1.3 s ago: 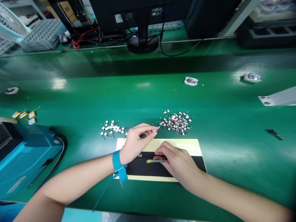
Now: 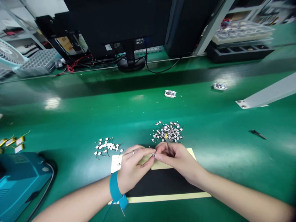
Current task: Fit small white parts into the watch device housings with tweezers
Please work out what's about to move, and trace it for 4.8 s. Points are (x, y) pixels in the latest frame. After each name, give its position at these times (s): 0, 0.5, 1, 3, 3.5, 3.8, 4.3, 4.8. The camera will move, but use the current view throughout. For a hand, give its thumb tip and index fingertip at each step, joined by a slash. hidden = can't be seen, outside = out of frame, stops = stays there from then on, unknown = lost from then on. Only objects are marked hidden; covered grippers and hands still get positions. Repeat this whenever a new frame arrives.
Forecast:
small white part with wire: hidden hidden hidden hidden hidden (99, 142) (148, 142) (155, 148)
left hand: (152, 156)/(155, 152) (152, 155)/(154, 152) (154, 156)/(155, 152) (101, 139)/(104, 138) (95, 141)/(100, 139) (103, 145)/(105, 139) (148, 143)/(153, 139) (153, 149)/(160, 143)
right hand: (155, 154)/(157, 157) (154, 154)/(158, 157) (157, 151)/(165, 153) unknown

